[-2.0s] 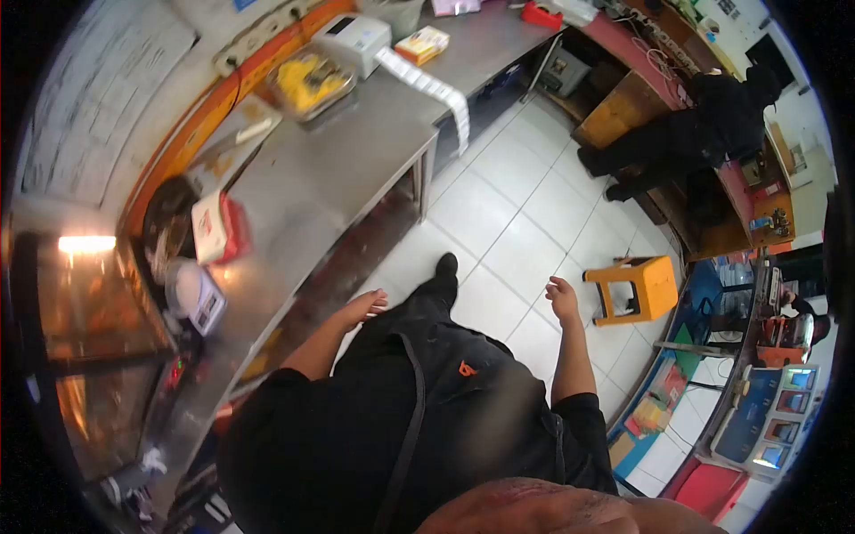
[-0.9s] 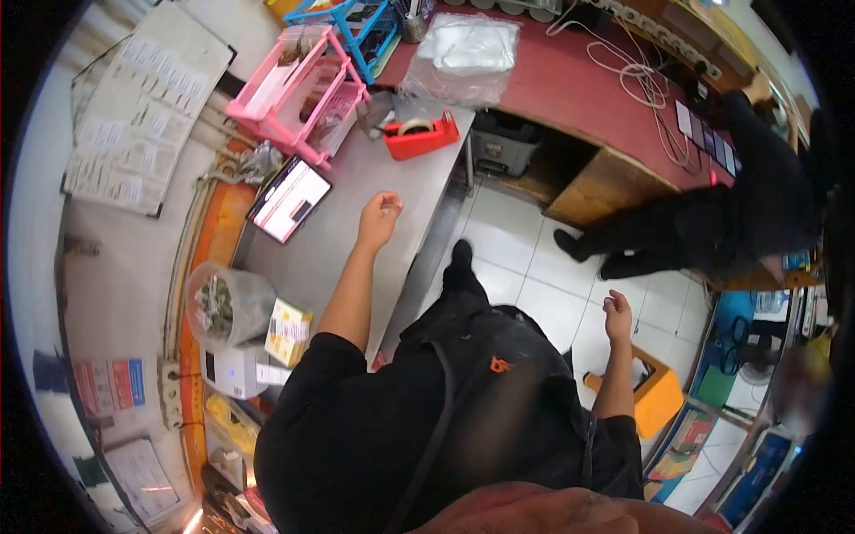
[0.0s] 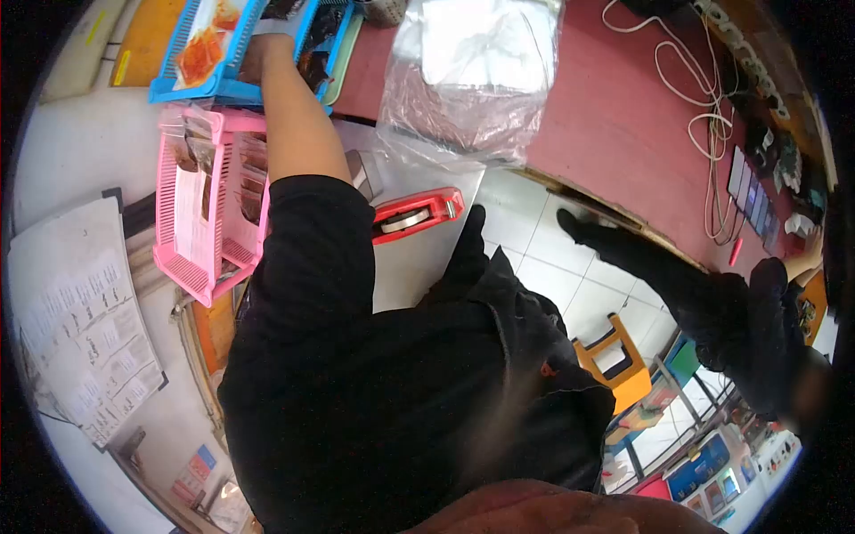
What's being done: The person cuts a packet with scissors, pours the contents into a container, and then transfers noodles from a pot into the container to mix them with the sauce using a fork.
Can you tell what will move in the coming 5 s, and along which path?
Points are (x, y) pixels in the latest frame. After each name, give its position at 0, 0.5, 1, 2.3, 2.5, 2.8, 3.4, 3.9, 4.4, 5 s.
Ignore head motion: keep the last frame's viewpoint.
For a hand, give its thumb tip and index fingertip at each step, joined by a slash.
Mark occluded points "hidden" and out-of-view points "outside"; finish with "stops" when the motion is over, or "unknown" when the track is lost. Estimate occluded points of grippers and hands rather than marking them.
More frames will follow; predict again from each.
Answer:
left hand: (282, 36)/(255, 42) (322, 56)/(310, 57) (306, 51)/(298, 57) outside outside outside outside outside outside outside
right hand: (554, 367)/(559, 363) (551, 371)/(555, 367) (541, 382)/(546, 379) outside outside outside outside outside outside outside

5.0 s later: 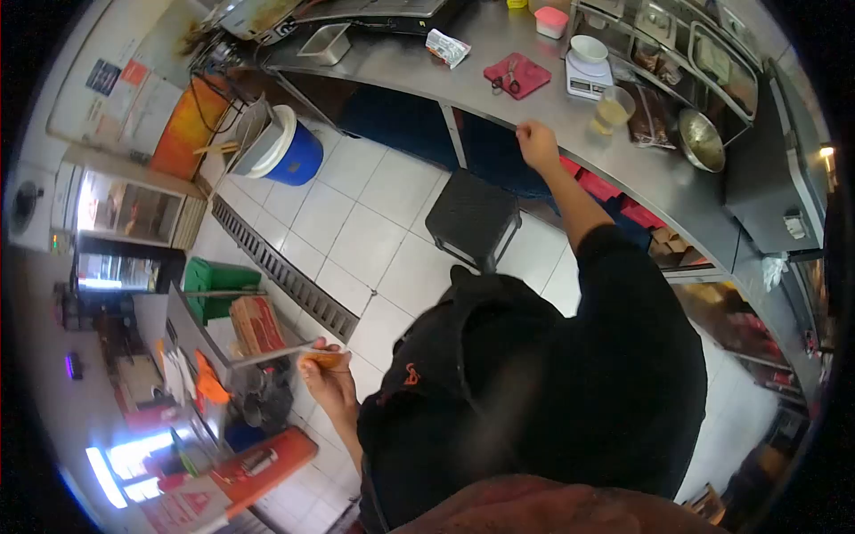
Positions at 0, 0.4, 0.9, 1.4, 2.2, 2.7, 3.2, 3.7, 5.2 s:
clear packet of orange sauce: (325, 360) (231, 231) (223, 88) (326, 10) outside outside (379, 4) outside outside
black-handled scissors: (509, 77) (511, 67) (526, 89) (396, 8) outside (389, 4) (395, 11) (461, 34) hidden
left hand: (303, 367)/(307, 352) (217, 230)/(225, 223) (222, 86)/(228, 84) (326, 9)/(333, 11) outside outside/(377, 1) (379, 6)/(387, 6) outside outside
right hand: (521, 131)/(521, 129) (498, 76)/(511, 76) (507, 97)/(511, 95) (378, 12)/outside outside (390, 0)/outside (393, 9)/outside (441, 31)/(455, 30) outside

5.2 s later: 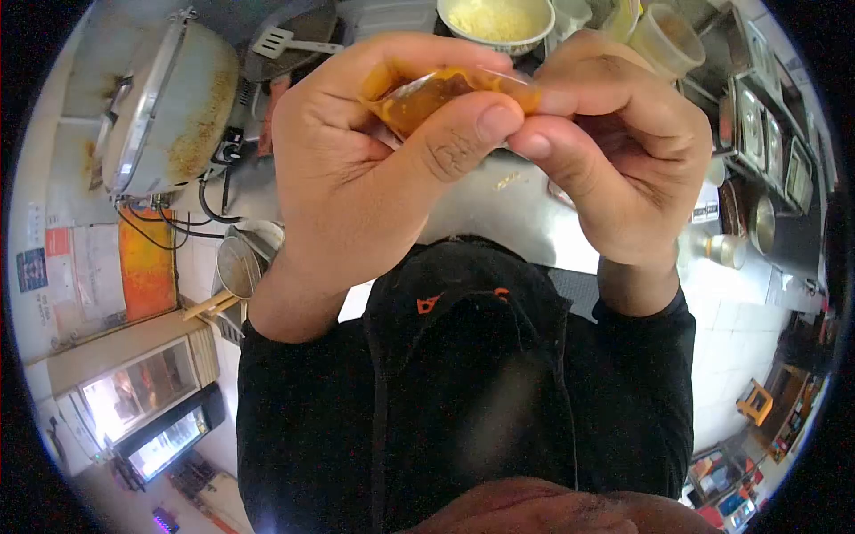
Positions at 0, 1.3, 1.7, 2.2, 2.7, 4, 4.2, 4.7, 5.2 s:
clear packet of orange sauce: (448, 96) hidden hidden hidden hidden (63, 402) (64, 389) (66, 373) (67, 356)

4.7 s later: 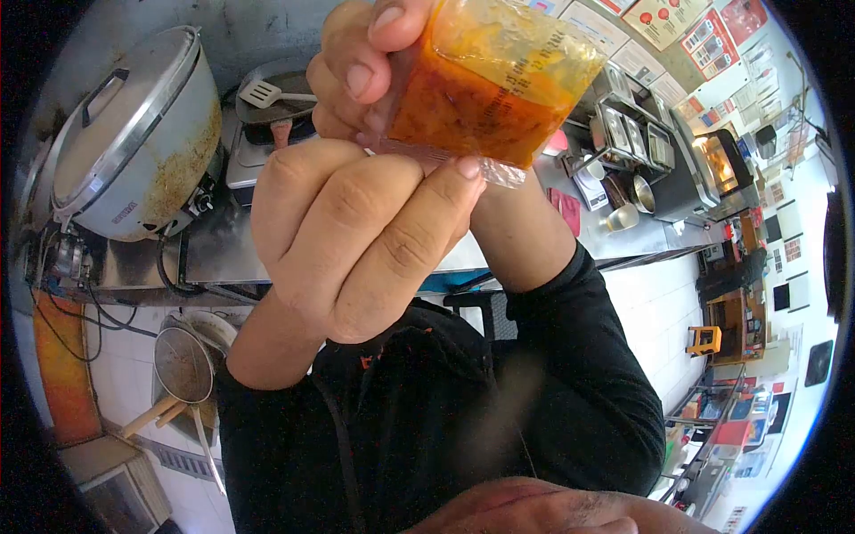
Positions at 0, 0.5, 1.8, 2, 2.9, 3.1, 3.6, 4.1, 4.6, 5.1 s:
clear packet of orange sauce: (488, 83) (473, 79) (460, 105) (444, 115) (429, 106) (428, 102) (425, 118) (395, 109) (350, 120) (359, 269)
left hand: (457, 173)/(473, 158) (441, 160)/(452, 143) (458, 182)/(453, 173) (464, 185)/(452, 178) (442, 185)/(453, 186) (442, 182)/(445, 187) (415, 184)/(410, 205) (403, 173)/(367, 203) (369, 178)/(349, 184) (328, 262)/(313, 262)
right hand: (490, 133)/(365, 34) (455, 96)/(353, 27) (468, 16)/(338, 27) (557, 14)/outside (441, 6)/(285, 9) outside/(278, 11) outside/(276, 23) outside/(277, 37) (469, 25)/(267, 54) (313, 274)/(291, 222)

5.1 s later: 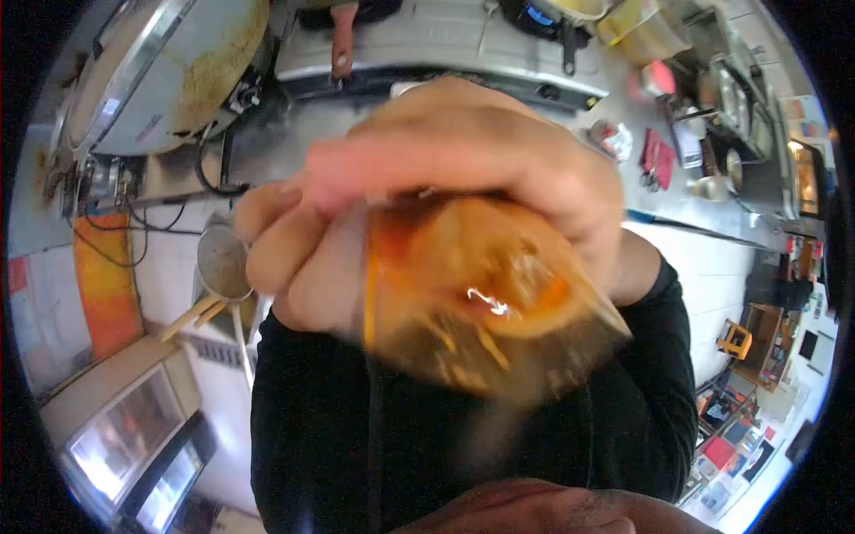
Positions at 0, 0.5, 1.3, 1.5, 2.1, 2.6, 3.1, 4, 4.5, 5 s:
clear packet of orange sauce: (484, 294) (521, 310) (439, 123) (430, 129) (428, 120) (430, 120) (531, 129) (657, 160) (668, 147) hidden
silver and red noodle wrapper: (611, 139) (611, 139) (611, 139) (611, 139) (611, 139) (611, 139) (611, 139) (611, 139) (643, 165) (629, 184)
left hand: (402, 203)/(377, 205) (324, 207)/(302, 209) (277, 231)/(262, 233) (274, 241)/(259, 243) (272, 251)/(257, 255) (279, 248)/(260, 251) (384, 232)/(356, 234) (621, 144)/(610, 135) (652, 163)/(654, 161) (637, 183)/(642, 180)
right hand: (378, 278)/(328, 172) (486, 298)/(446, 248) (460, 113)/(449, 104) (445, 114)/(442, 110) (438, 106)/(438, 104) (434, 116)/(435, 108) (439, 126)/(436, 121) (661, 166)/(662, 164) (674, 152)/(677, 151) (652, 186)/(653, 178)

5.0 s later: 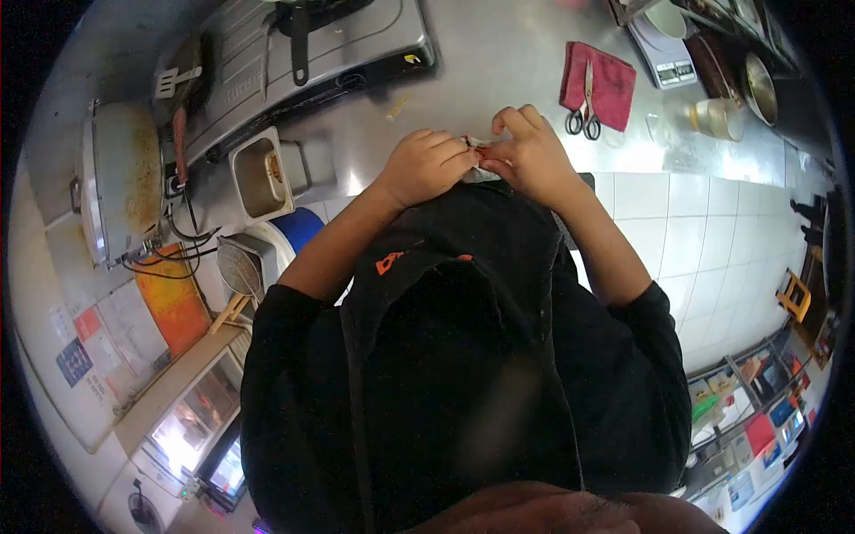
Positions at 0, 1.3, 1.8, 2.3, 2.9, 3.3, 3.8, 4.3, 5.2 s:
silver and red noodle wrapper: (478, 160) (534, 99) stops
black-handled pot of noodles: hidden outside outside outside outside outside outside (263, 33) (199, 202)
metal fork: (265, 52) (265, 52) (265, 52) (248, 48) outside outside outside (296, 14) (215, 206)
left hand: (464, 167)/(468, 160) (261, 48)/(248, 38) (273, 61)/(278, 73) (250, 75)/(247, 84) (317, 12)/(323, 12) (305, 34)/(311, 48) (321, 69)/(320, 81) (306, 150)/(304, 157) (264, 269)/(270, 269)
right hand: (495, 163)/(491, 151) (554, 72)/(549, 51) (376, 77)/(367, 70) (381, 123)/(373, 117) (341, 14)/(335, 17) outside outside outside (204, 211)/(200, 209)

